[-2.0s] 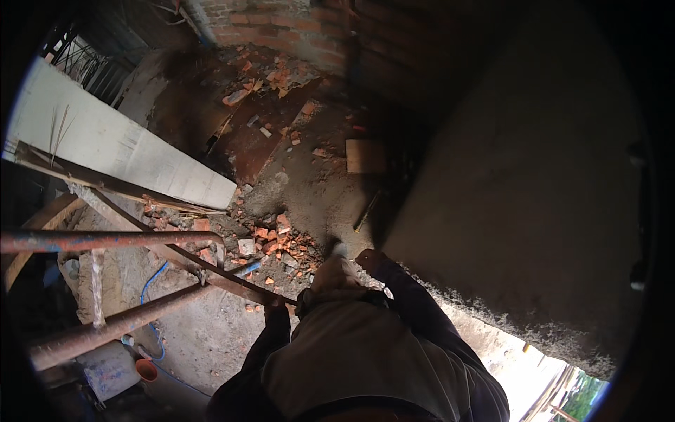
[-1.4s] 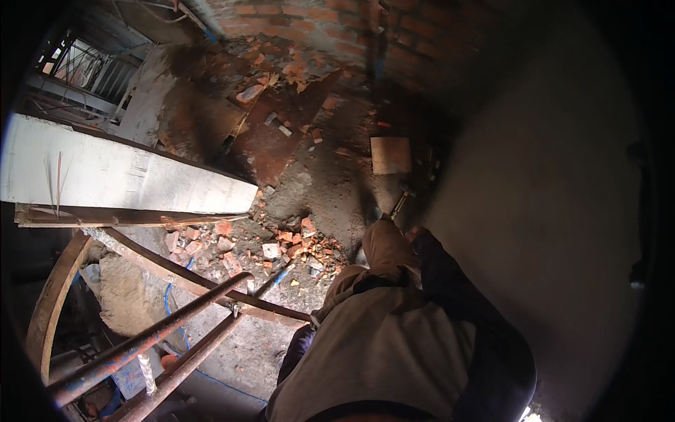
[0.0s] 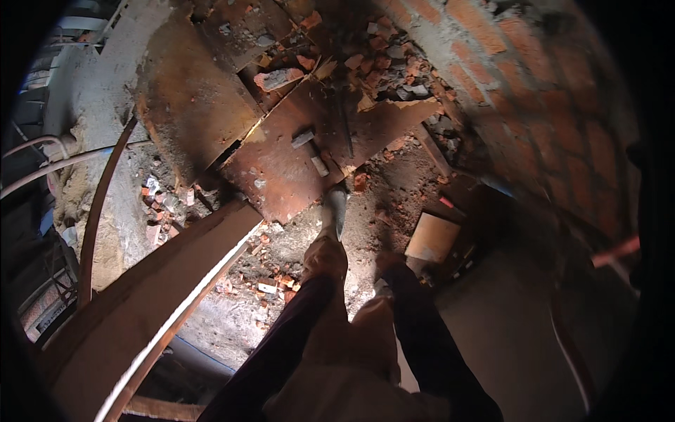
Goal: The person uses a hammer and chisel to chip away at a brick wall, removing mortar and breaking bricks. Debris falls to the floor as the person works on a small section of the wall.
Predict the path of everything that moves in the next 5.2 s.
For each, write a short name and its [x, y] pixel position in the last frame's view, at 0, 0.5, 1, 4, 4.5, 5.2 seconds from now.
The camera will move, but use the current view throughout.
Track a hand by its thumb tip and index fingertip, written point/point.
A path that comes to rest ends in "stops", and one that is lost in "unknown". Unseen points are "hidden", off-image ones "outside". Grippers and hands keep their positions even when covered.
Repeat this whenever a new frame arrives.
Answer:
club hammer with wooden handle: [310, 149] [310, 149] [316, 162] [405, 255] [422, 269] [421, 274]
left hand: [335, 276]/[318, 263] [328, 274]/[306, 260] [324, 280]/[305, 266] [337, 271]/[337, 251] [334, 271]/[336, 248] [359, 260]/[364, 247]
right hand: [376, 262]/[378, 260] [317, 168]/[326, 162] [324, 189]/[331, 179] [394, 253]/[393, 254] [412, 271]/[409, 269] [412, 280]/[407, 277]

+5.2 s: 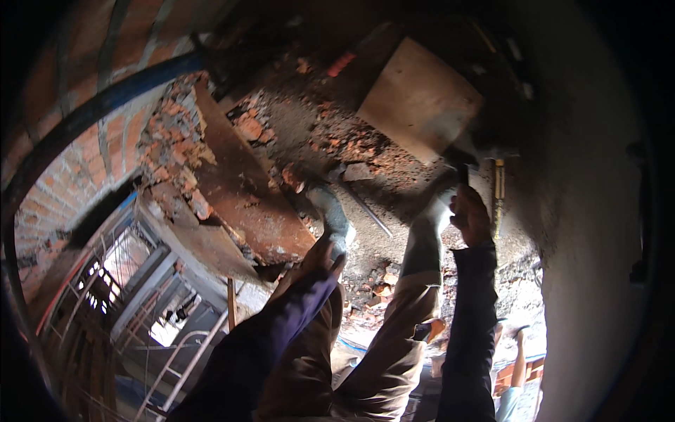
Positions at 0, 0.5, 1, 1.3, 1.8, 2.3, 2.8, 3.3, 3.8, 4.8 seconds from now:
club hammer with wooden handle: [462, 171] [456, 175] [455, 178] [457, 184] stops
square plywood board: [420, 101] [420, 101] [424, 96] [417, 91] [421, 95] [271, 184] [219, 244] [250, 235] stops
yellow-handled hammer: [499, 179] [499, 179] [499, 179] [499, 179] [507, 174] [505, 202] [474, 191] [342, 189] [231, 191] [239, 199]
claw hammer with steel handle: [361, 203] [361, 203] [361, 203] [361, 203] [361, 203] [361, 203] [361, 203] [361, 203] [359, 196] [356, 185]
left hand: [343, 257]/[335, 240] [404, 141]/[402, 148] [398, 123]/[407, 130] [388, 109]/[393, 107] [401, 97]/[403, 92] [243, 219]/[245, 214] [235, 277]/[244, 274] [388, 296]/[390, 287] [386, 284]/[384, 265] [379, 308]/[375, 305]
right hand: [465, 191]/[460, 190] [465, 191]/[464, 189] [456, 191]/[458, 188] [453, 201]/[459, 194] [495, 178]/[513, 172] [505, 171]/[508, 184] [475, 191]/[481, 203] [351, 201]/[360, 191] [247, 209]/[251, 203] [362, 208]/[371, 206]

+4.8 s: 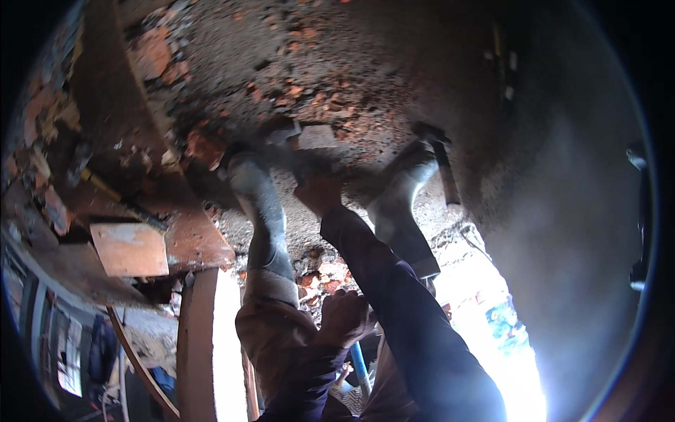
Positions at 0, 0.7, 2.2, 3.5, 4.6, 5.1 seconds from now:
club hammer with wooden handle: [441, 158] [441, 158] [441, 158] [454, 58] [460, 59] [460, 59]
claw hammer with steel handle: [291, 156] [156, 163] [188, 146] [188, 146] hidden hidden
chisel with red grip: outside outside outside outside [361, 2] [454, 7]
left hand: [373, 310]/[364, 308] [374, 302]/[358, 298] [378, 289]/[364, 285] [399, 240]/[376, 224] [354, 8]/outside outside/[440, 10]
right hand: [297, 187]/[307, 184] [194, 200]/[196, 185] [458, 132]/[461, 132] [451, 82]/[447, 83] [458, 86]/[457, 88] [457, 89]/[455, 70]

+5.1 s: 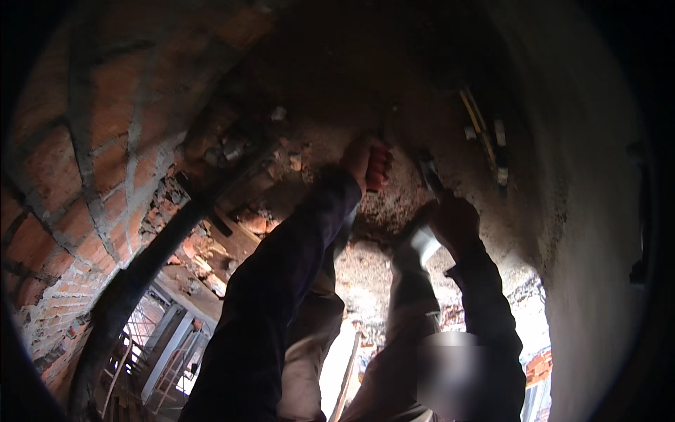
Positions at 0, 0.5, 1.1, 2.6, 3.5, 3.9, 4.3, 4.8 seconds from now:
club hammer with wooden handle: [430, 176] [441, 186] outside [395, 69] [559, 237] [356, 69] [342, 86] [394, 59]
chisel with red grip: [378, 162] [324, 87] [294, 50] [282, 28] [284, 28] [281, 41] [283, 39] [283, 49]
left hand: [383, 134]/[385, 151] [308, 62]/[324, 67] [270, 40]/[292, 40] [262, 22]/[267, 26] [256, 18]/[268, 22] [260, 25]/[272, 29] [262, 22]/[277, 27] [259, 30]/[278, 34]
right hand: [438, 205]/[437, 182] [439, 210]/[440, 206] [383, 122]/[394, 49] [334, 110]/[335, 107] [387, 163]/[403, 109] [335, 115]/[339, 114] [335, 120]/[340, 118] [345, 112]/[352, 114]

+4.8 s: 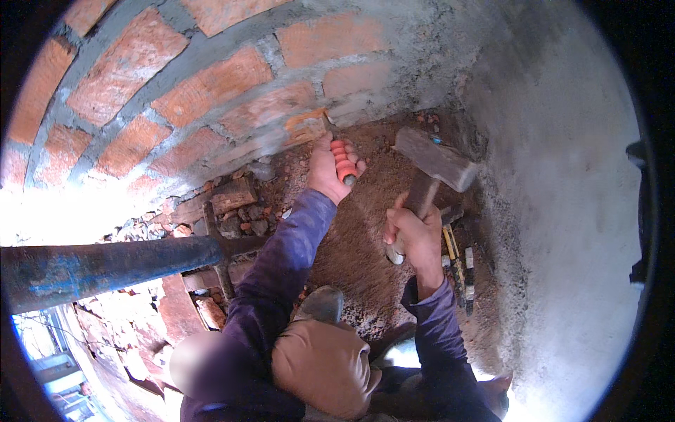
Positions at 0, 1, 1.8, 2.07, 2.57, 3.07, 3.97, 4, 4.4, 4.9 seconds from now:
club hammer with wooden handle: [425, 185] [428, 205] [446, 258] [411, 206] [389, 206] [389, 197] [452, 243] [403, 199] [553, 313] [565, 282]
chisel with red grip: [340, 155] [343, 146] [343, 145] [345, 145] [347, 142] [347, 150] [348, 138] stops
left hand: [330, 130]/[344, 141] [331, 126]/[343, 132] [332, 125]/[342, 133] [332, 125]/[344, 134] [335, 118]/[346, 128] [332, 122]/[344, 132] [335, 121]/[344, 126] stops
right hand: [391, 212]/[396, 214] [389, 231]/[396, 229] [383, 228]/[389, 227] [379, 235]/[383, 230] [373, 238]/[377, 235] [373, 230]/[376, 226] [408, 227]/[406, 224] [385, 222]/[385, 224] [464, 238]/[468, 239] [484, 253]/[485, 238]

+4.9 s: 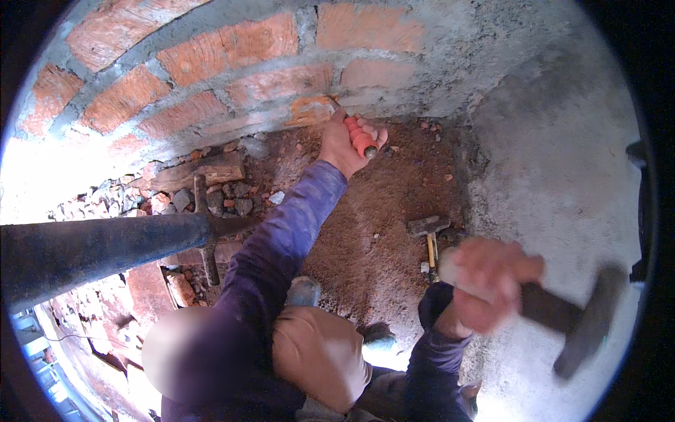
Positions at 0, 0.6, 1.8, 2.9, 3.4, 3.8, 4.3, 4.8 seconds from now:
club hammer with wooden handle: [554, 311] [550, 330] [506, 303] [505, 264] [479, 249] [383, 198] [426, 187] [327, 208]
chisel with red grip: [355, 132] [355, 134] [353, 130] [347, 135] [349, 133] [340, 145] [335, 153] [299, 136]
left hand: [341, 107]/[355, 117] [340, 109]/[354, 119] [338, 104]/[353, 111] [332, 112]/[347, 118] [332, 110]/[348, 120] [322, 120]/[342, 131] [327, 130]/[336, 143] [299, 120]/[308, 134]
right hand: [486, 273]/[490, 260] [477, 270]/[493, 253] [429, 227]/[435, 225] [425, 239]/[435, 236] [409, 238]/[413, 237] [362, 223]/[364, 228] [386, 207]/[393, 209] [337, 235]/[344, 215]

